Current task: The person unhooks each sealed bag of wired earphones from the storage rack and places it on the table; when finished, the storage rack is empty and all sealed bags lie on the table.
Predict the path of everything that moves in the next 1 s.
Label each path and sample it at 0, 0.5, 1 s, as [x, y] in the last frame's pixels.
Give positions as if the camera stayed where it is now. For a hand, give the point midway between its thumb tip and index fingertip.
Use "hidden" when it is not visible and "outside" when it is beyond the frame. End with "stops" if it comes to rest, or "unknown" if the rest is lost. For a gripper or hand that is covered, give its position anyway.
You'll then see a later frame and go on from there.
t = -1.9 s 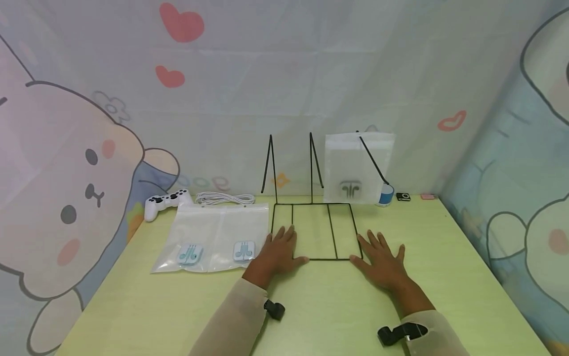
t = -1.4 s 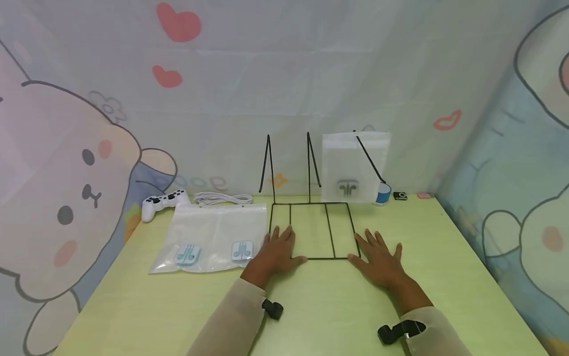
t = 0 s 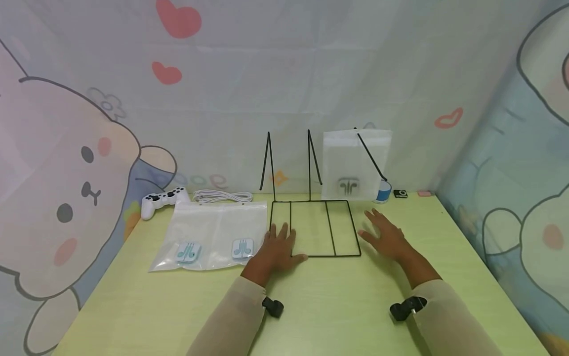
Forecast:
right hand: [356, 218] [370, 198] [368, 178]

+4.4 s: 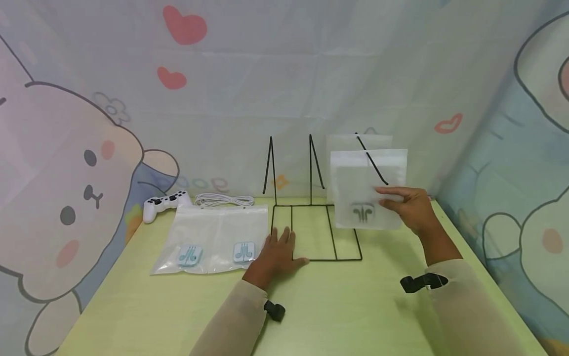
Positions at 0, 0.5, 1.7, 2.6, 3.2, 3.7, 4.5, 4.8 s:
white sealed bag with black earphones: [369, 190] [374, 191] [384, 208] [384, 215] [382, 219] [377, 222] [397, 230] [407, 233]
right hand: [369, 195] [377, 196] [387, 216] [386, 224] [386, 229] [380, 226] [398, 226] [405, 228]

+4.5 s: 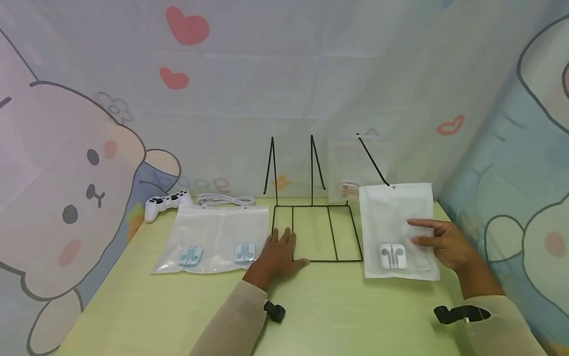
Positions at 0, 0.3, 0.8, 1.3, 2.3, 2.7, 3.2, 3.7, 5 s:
white sealed bag with black earphones: [398, 231] [407, 235] [413, 242] [410, 246] [396, 240] [394, 240] stops
right hand: [399, 228] [406, 230] [409, 235] [406, 239] [392, 229] [391, 229] [392, 231] [399, 228] [378, 196]

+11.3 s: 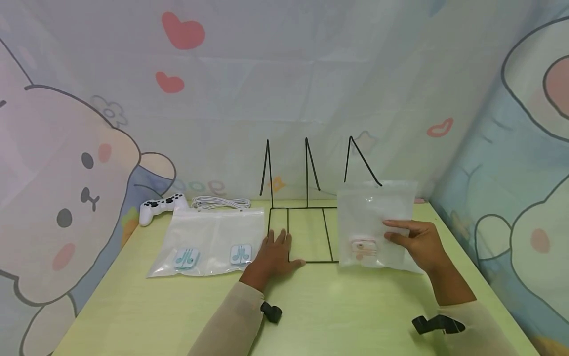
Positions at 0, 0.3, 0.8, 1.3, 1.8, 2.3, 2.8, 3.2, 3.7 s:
clear sealed bag with pink earphones: [375, 224] [379, 225] [399, 224] [416, 225] [431, 231] [439, 235] [439, 238] [435, 242] [434, 246]
right hand: [375, 226] [378, 224] [397, 222] [413, 221] [424, 225] [430, 230] [434, 231] [436, 232] [438, 233]

